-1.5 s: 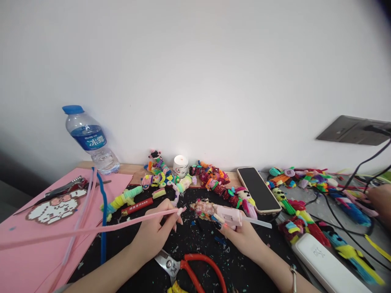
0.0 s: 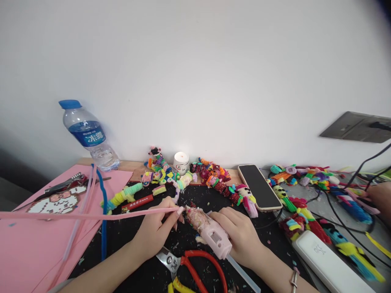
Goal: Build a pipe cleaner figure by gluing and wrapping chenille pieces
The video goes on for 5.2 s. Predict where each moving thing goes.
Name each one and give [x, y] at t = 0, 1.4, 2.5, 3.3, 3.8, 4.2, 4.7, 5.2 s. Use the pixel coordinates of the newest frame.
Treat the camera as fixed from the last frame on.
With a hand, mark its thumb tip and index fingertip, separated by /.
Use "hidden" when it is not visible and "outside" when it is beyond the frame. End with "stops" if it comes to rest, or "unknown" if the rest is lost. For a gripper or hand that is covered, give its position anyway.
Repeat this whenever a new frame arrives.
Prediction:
long pink pipe cleaner: [101, 217] [138, 206] [138, 213] [135, 214] [114, 217] [115, 221] [102, 233] [102, 232]
pink hot glue gun: [211, 233] [209, 214] stops
left hand: [180, 209]/[179, 222] [188, 212]/[182, 223] [199, 231]/[192, 241] [199, 229]/[193, 240] [198, 228]/[196, 240] [198, 231]/[199, 241] [198, 233]/[198, 248] [198, 235]/[198, 250]
right hand: [212, 230]/[208, 218] [224, 224]/[216, 200] [216, 242]/[208, 248] [213, 238]/[206, 244] [211, 237]/[205, 242] [210, 237]/[203, 241] [211, 237]/[206, 246] [211, 239]/[207, 249]

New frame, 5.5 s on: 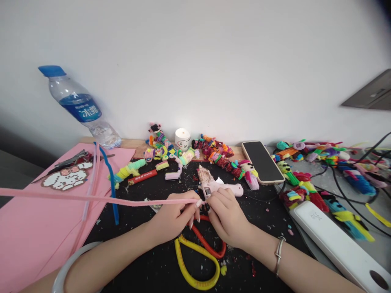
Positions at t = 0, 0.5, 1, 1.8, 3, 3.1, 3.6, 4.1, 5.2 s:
long pink pipe cleaner: [110, 199] [110, 202] [114, 201] [111, 236] [113, 232] [113, 232] [112, 229] [114, 235] [128, 237]
left hand: [200, 202]/[200, 215] [200, 202]/[199, 216] [202, 205]/[203, 219] [200, 209]/[199, 225] stops

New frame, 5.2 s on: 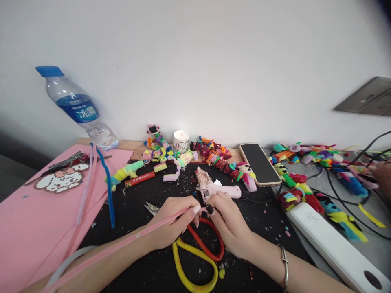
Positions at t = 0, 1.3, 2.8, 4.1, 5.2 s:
long pink pipe cleaner: [125, 241] [121, 199] [141, 238] [145, 236] [155, 239]
pink hot glue gun: [208, 186] [208, 186] [208, 186] [213, 187] [224, 185]
left hand: [199, 206]/[198, 226] [190, 190]/[199, 214] [196, 198]/[194, 210] [191, 186]/[196, 191] [192, 186]/[195, 189]
right hand: [211, 208]/[209, 218] [217, 200]/[219, 211] [226, 186]/[226, 196] [220, 194]/[217, 183] [216, 190]/[220, 193]

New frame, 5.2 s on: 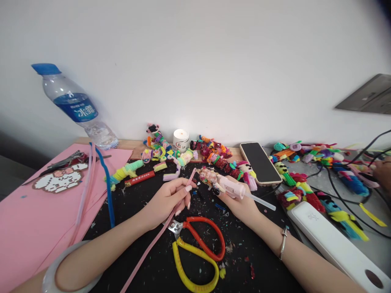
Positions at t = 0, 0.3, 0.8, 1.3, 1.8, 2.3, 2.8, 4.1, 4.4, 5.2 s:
pink hot glue gun: [225, 185] [224, 186] [223, 187] [223, 188] [222, 189] [223, 188] [224, 188] [218, 178] [209, 183] [209, 181]
left hand: [192, 186]/[195, 188] [193, 187]/[196, 188] [193, 187]/[196, 189] [193, 187]/[194, 192] [193, 187]/[194, 193] [193, 187]/[194, 192] [193, 187]/[194, 192] [191, 186]/[195, 192] [192, 189]/[195, 197] [200, 205]/[200, 219]
right hand: [216, 190]/[220, 193] [216, 192]/[219, 193] [215, 193]/[219, 194] [214, 194]/[217, 195] [215, 196]/[219, 196] [215, 194]/[220, 196] [216, 194]/[221, 195] [220, 187]/[219, 174] [222, 193]/[216, 177] [212, 198]/[206, 198]

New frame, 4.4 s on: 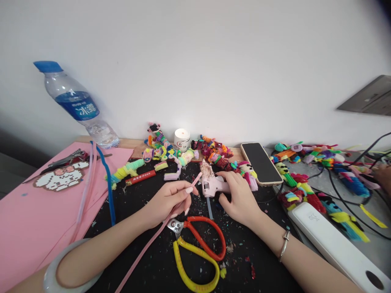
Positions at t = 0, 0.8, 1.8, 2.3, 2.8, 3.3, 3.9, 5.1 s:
long pink pipe cleaner: [153, 239] [153, 239] [150, 242] [152, 245] [151, 245] [149, 244] stops
left hand: [193, 188]/[196, 196] [201, 205]/[201, 218] [202, 210]/[203, 223] [203, 211]/[210, 216] [204, 213]/[209, 219] [204, 214]/[210, 219] [203, 210]/[209, 213] [204, 219]/[209, 228]
right hand: [223, 193]/[217, 177] [214, 197]/[207, 198] [216, 202]/[214, 206] [216, 202]/[216, 208] [215, 202]/[213, 208] [213, 203]/[211, 210] [217, 204]/[208, 198] [213, 202]/[219, 219]

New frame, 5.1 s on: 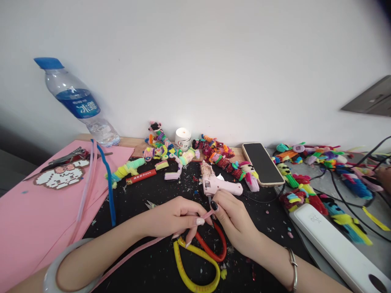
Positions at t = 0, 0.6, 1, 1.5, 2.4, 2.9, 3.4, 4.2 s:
right hand: [215, 203]/[220, 219] [217, 201]/[216, 216] [214, 202]/[212, 211] [214, 201]/[214, 210] [212, 203]/[213, 217] [212, 206]/[214, 219] [213, 207]/[212, 216] [210, 210]/[210, 228]

